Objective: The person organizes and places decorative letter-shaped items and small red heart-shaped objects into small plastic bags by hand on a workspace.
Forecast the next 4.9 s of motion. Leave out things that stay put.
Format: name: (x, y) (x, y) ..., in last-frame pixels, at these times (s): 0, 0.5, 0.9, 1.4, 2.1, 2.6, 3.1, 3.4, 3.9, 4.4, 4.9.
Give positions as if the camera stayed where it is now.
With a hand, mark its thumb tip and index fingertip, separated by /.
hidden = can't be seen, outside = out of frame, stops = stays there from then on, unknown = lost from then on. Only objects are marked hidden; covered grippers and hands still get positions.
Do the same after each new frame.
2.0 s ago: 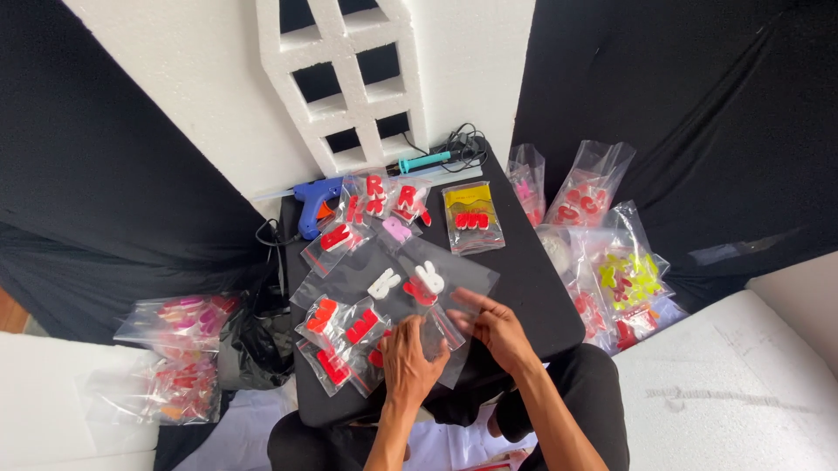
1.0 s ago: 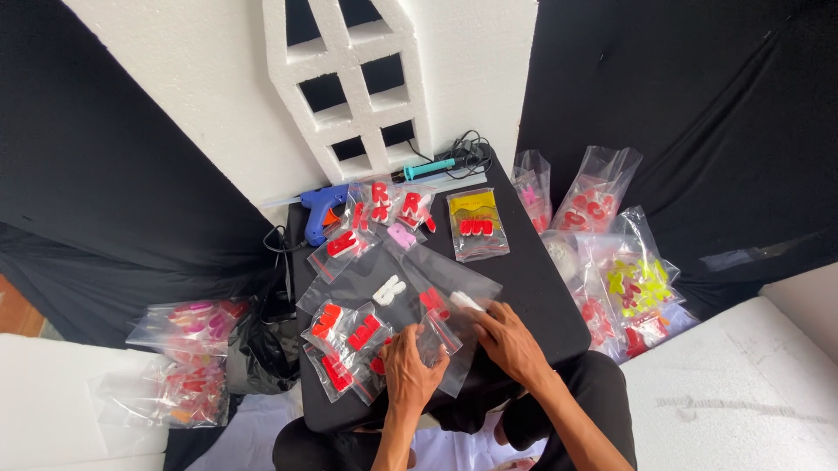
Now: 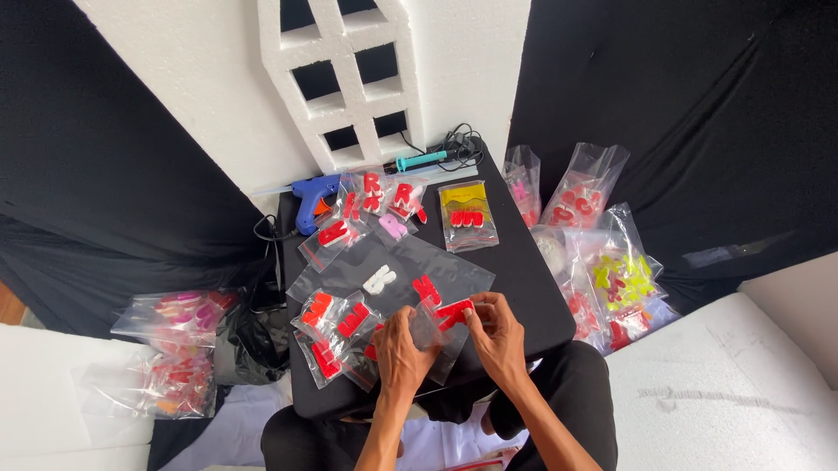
small clear zip bag: (427, 326) (435, 330) (435, 336) (437, 335) (434, 344) (430, 341) (433, 338) (435, 339) (438, 345) (422, 322) (366, 223)
red letter R with white back: (453, 314) (439, 322) (434, 329) (432, 337) (430, 348) (430, 351) (432, 348) (439, 351) (441, 357) (430, 334) (377, 258)
left hand: (443, 339)/(414, 313) (451, 341)/(424, 307) (445, 334)/(432, 312) (450, 338)/(435, 307) (424, 313)/(426, 318) (443, 328)/(430, 318) (440, 328)/(429, 316) (434, 321)/(433, 315) (422, 308)/(425, 318) (397, 300)/(405, 309) (360, 314)/(356, 303)
right hand: (467, 313)/(471, 302) (452, 319)/(459, 314) (439, 336)/(442, 328) (444, 337)/(442, 338) (449, 327)/(449, 325) (446, 315)/(450, 321) (456, 299)/(450, 295) (446, 307)/(447, 318) (428, 311)/(435, 319) (454, 311)/(457, 297) (379, 244)/(371, 225)

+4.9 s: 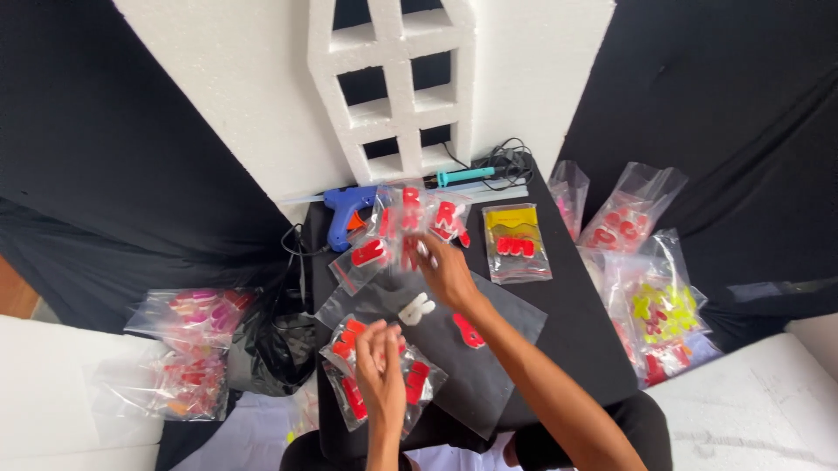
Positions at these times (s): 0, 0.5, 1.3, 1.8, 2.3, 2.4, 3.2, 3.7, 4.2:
small clear zip bag: (409, 242) (370, 205) (382, 219) stops
red letter R with white back: (415, 276) (370, 212) (382, 224) stops
small clear zip bag: (415, 390) (415, 390) (413, 378) (408, 388) (412, 378) (413, 381) (432, 403) (448, 349) (449, 377)
red letter E: (415, 382) (415, 382) (417, 370) (416, 386) (415, 378) (415, 382) (425, 399) (447, 339) hidden
left hand: (393, 337)/(389, 324) (390, 359)/(381, 345) (380, 377)/(366, 345) (376, 392)/(356, 368) (400, 379)/(391, 368) (400, 371)/(399, 361) (427, 366)/(422, 367) (442, 360)/(433, 365) (433, 357)/(433, 361)
right hand: (415, 260)/(408, 239) (386, 209)/(374, 201) (407, 375)/(426, 350) (422, 371)/(429, 356) (427, 371)/(437, 370) (423, 379)/(435, 376) (443, 371)/(443, 369) (437, 365)/(443, 368) (442, 358)/(446, 364)

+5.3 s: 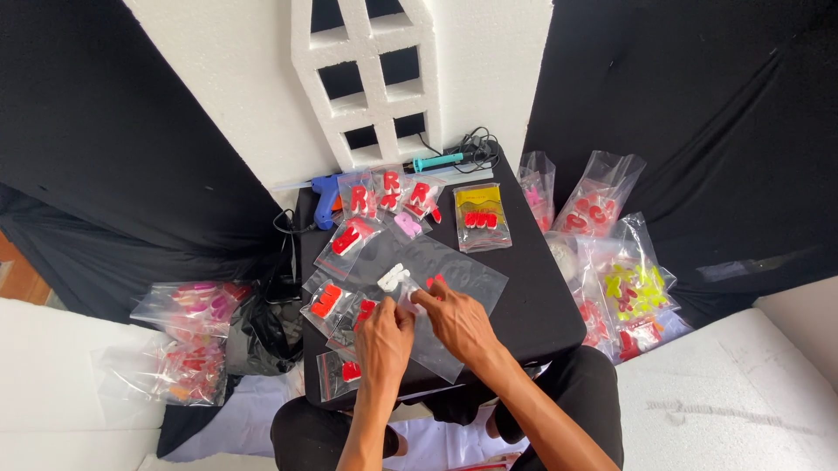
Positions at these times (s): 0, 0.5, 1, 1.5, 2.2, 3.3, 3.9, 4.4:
small clear zip bag: (409, 297) (410, 290) (422, 303) (407, 311) (403, 331) (424, 338) stops
red letter E: hidden hidden (428, 304) (432, 285) (478, 217) stops
left hand: (400, 313)/(394, 322) (414, 304)/(408, 301) (431, 322)/(425, 281) (418, 321)/(402, 300) (419, 336)/(396, 314) (439, 338)/(412, 322) stops
right hand: (433, 308)/(421, 299) (422, 305)/(436, 305) (416, 315)/(428, 316) (449, 282)/(447, 270) (451, 270)/(451, 266) (477, 301)/(480, 301) (468, 329)/(454, 304) (444, 329)/(432, 299)

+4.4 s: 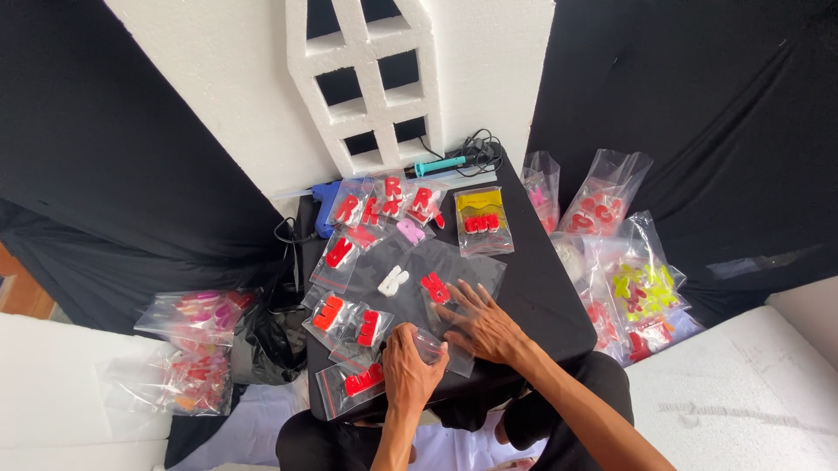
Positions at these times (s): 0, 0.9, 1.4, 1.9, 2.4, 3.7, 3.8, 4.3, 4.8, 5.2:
red letter R: (435, 289) (471, 278) (518, 301) (457, 333) (448, 350) (440, 366) (440, 367) (437, 369) (436, 365) (442, 352)
small clear zip bag: (427, 345) (427, 346) (424, 347) (437, 343) (448, 349) (446, 352) (447, 353) (442, 358) (440, 354) (439, 338)
left hand: (444, 346)/(415, 331) (444, 346)/(415, 330) (441, 346)/(411, 329) (448, 350)/(425, 329) (453, 348)/(436, 322) (434, 323)/(437, 331) (435, 321)/(437, 327) (432, 328)/(436, 337) (427, 321)/(432, 333) (417, 315)/(431, 320)
right hand: (450, 337)/(437, 306) (469, 306)/(479, 270) (516, 315)/(525, 291) (465, 341)/(457, 314) (462, 350)/(448, 317) (455, 325)/(457, 331) (453, 326)/(452, 327) (450, 325)/(453, 329) (452, 326)/(456, 332) (459, 353)/(467, 323)

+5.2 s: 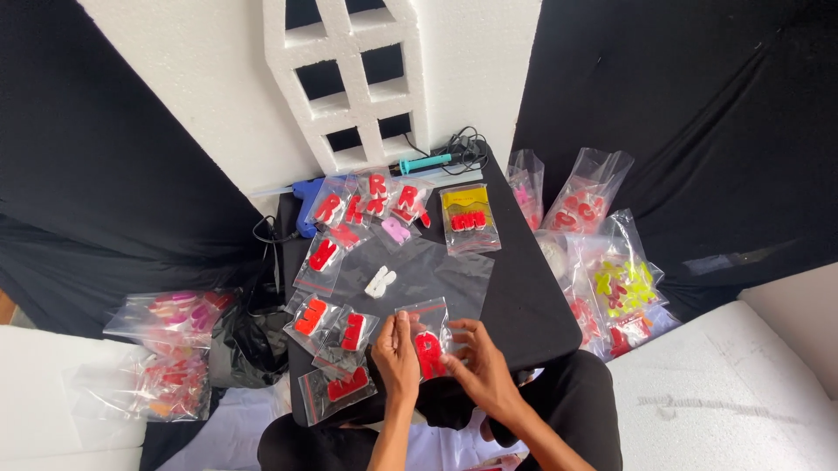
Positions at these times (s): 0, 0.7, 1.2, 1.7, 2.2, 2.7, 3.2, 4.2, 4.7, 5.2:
red letter R: (429, 355) (395, 191) stops
small clear zip bag: (426, 340) (392, 193) stops
small clear zip bag: (312, 321) (312, 321) (312, 321) (312, 321) (312, 321) (304, 316) (294, 327) (381, 331) (395, 345) (405, 339)
orange-red letter E: (310, 317) (310, 317) (310, 317) (310, 317) (310, 317) (304, 312) (291, 324) (381, 327) (392, 344) (393, 336)
left hand: (404, 316)/(418, 321) (437, 347)/(426, 333) (433, 344)/(425, 332) (399, 318)/(389, 303) (384, 312)/(359, 287) (297, 325)/(270, 335) (281, 329)/(269, 331) (371, 332)/(363, 309) (377, 318)/(378, 318) (369, 324)/(366, 332)
right hand: (446, 354)/(454, 324) (401, 201)/(399, 187) (426, 253)/(417, 235) (462, 310)/(482, 289) (458, 309)/(468, 285) (391, 336)/(390, 310) (357, 364)/(351, 336) (411, 338)/(408, 342) (411, 372)/(413, 353) (431, 346)/(426, 347)

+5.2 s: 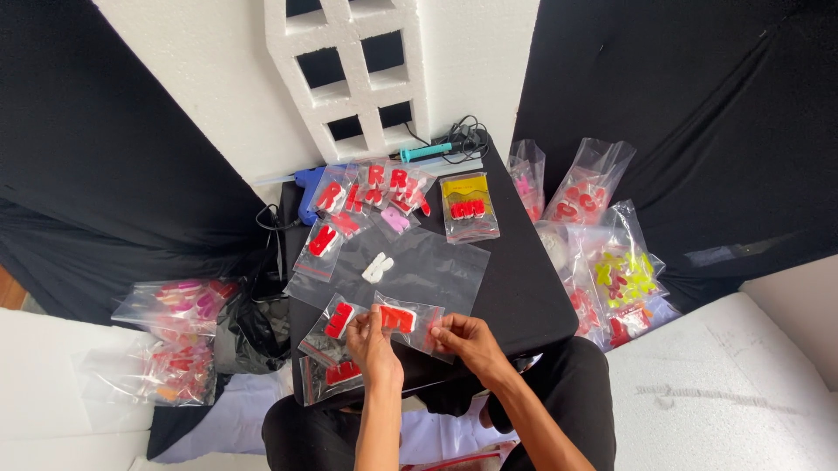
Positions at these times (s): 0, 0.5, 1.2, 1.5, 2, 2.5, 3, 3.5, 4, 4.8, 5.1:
small clear zip bag: (409, 323) (425, 314) (425, 308) (430, 302) (427, 298) (420, 283) (434, 294) (439, 314) (444, 310) (425, 305) (425, 310)
orange-red letter E: (397, 319) (407, 318) (417, 308) (421, 304) (427, 298) (412, 280) (422, 294) (427, 318) (432, 310) (479, 271) (463, 181)
left hand: (373, 310)/(369, 318) (419, 318)/(410, 312) (421, 310)/(417, 315) (423, 309)/(418, 314) (419, 305)/(410, 310) (429, 299)/(424, 303) (434, 321)/(425, 287) (427, 320)/(418, 307) (429, 328)/(428, 302) (410, 328)/(401, 308) (419, 335)/(403, 319)
right hand: (434, 332)/(429, 333) (434, 321)/(437, 324) (427, 309)/(434, 320) (440, 298)/(445, 296) (442, 290)/(438, 294) (442, 297)/(439, 296) (428, 307)/(442, 308) (441, 319)/(438, 313) (442, 314)/(446, 307) (495, 279)/(494, 278) (476, 191)/(483, 201)

